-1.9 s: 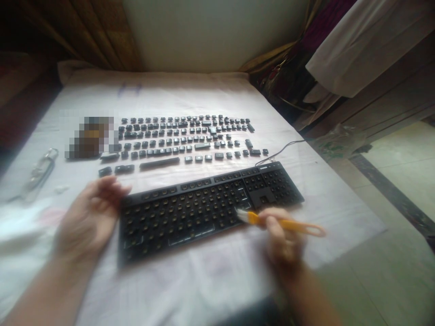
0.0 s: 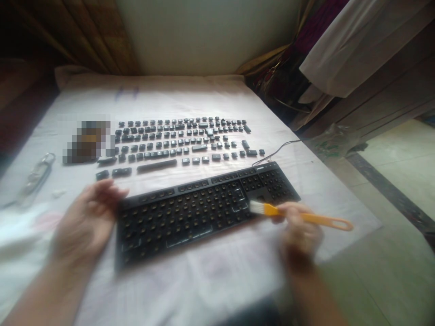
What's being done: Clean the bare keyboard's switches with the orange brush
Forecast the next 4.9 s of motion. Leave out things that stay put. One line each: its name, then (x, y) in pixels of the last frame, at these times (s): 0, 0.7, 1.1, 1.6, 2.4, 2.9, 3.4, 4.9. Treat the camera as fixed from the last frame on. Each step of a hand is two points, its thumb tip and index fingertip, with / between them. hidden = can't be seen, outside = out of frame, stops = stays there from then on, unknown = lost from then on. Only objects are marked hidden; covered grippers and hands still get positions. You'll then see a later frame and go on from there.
orange brush: (301, 216) (312, 182) (299, 187) (306, 139) (251, 152) (261, 149) (257, 151) (258, 152)
black keyboard without keycaps: (209, 211) (214, 209) (196, 207) (184, 207) stops
left hand: (99, 186)/(104, 181) (157, 218)/(158, 193) (136, 199)/(137, 181) (190, 223)/(198, 200) (210, 222)/(208, 194) (210, 223)/(211, 198) (209, 224)/(213, 202) (209, 222)/(213, 201)
right hand: (288, 207)/(274, 212) (308, 176)/(296, 176) (295, 181)/(281, 180) (295, 134)/(283, 146) (246, 152)/(242, 160) (252, 150)/(247, 156) (250, 150)/(243, 157) (249, 153)/(244, 158)

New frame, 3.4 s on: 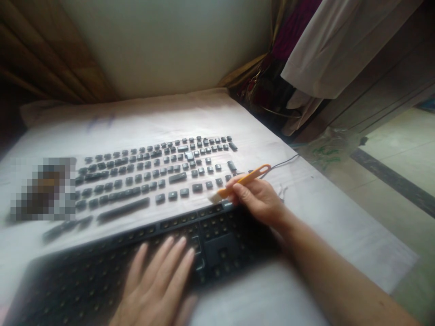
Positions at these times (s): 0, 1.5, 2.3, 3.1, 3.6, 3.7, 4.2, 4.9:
orange brush: (241, 184) (242, 185) (244, 186) (242, 187) (246, 186) (243, 188) (244, 189) (240, 194)
right hand: (230, 186)/(226, 190) (230, 188)/(227, 191) (231, 187)/(231, 193) (230, 191)/(229, 195) (232, 187)/(231, 193) (231, 189)/(230, 195) (231, 190)/(230, 191) (228, 196)/(225, 196)

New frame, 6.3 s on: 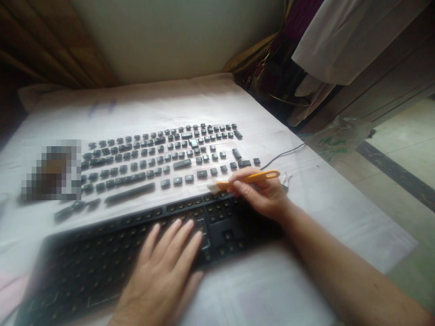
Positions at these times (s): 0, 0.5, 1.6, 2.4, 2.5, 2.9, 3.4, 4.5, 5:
orange brush: (245, 181) (243, 182) (244, 183) (238, 185) stops
right hand: (234, 183)/(230, 185) (234, 184)/(229, 186) (234, 186)/(228, 187) (228, 190)/(221, 189) (230, 189)/(223, 188) (228, 191)/(221, 193) (230, 190)/(224, 191) (228, 191)/(221, 190) (232, 190)/(226, 191)

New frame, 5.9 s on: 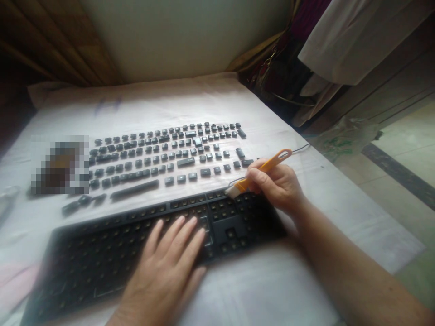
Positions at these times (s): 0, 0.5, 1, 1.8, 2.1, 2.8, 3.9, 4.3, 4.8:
orange brush: (259, 173) (253, 179) (261, 174) (261, 175) (252, 182) (254, 182) (252, 182) (253, 181) (248, 186)
right hand: (247, 169)/(249, 180) (241, 178)/(244, 189) (251, 173)/(249, 184) (249, 175)/(248, 186) (242, 182)/(244, 192) (244, 181)/(244, 192) (238, 186)/(237, 191) (238, 185)/(237, 188) (234, 191)/(231, 195)

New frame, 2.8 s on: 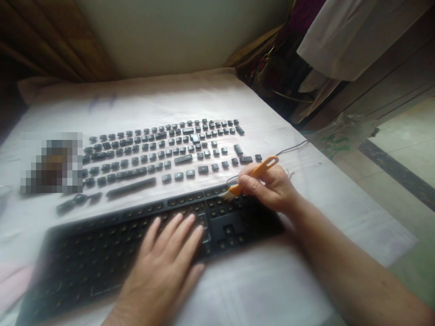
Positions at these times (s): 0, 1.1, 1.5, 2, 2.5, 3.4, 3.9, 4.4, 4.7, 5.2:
orange brush: (251, 178) (249, 178) (250, 177) (245, 182) (248, 181) (248, 182) (247, 182) (239, 188) (244, 184) (240, 187)
right hand: (241, 178)/(241, 188) (236, 183)/(234, 187) (235, 181)/(234, 185) (231, 188)/(228, 192) (234, 185)/(233, 190) (234, 185)/(232, 191) (233, 186)/(229, 189) (228, 193)/(222, 197) (230, 189)/(223, 191) (227, 192)/(222, 197)

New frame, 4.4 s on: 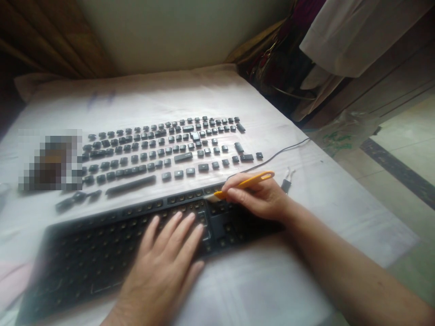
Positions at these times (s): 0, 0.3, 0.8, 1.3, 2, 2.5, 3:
orange brush: (240, 187) (245, 182) (240, 186) (254, 168) (293, 180) (268, 212) (266, 207)
black keyboard without keycaps: (164, 238) (165, 238) (165, 238) (164, 239) (161, 244) (149, 248) (150, 242)
left hand: (203, 261)/(202, 229) (202, 259)/(202, 228) (203, 260)/(202, 228) (202, 258)/(203, 229) (203, 260)/(212, 244) (177, 257)/(190, 240) (116, 249)/(125, 219)
right hand: (229, 191)/(222, 196) (231, 187)/(224, 190) (228, 190)/(223, 196) (242, 167)/(236, 173) (277, 179)/(271, 178) (257, 213)/(250, 206) (258, 208)/(249, 201)

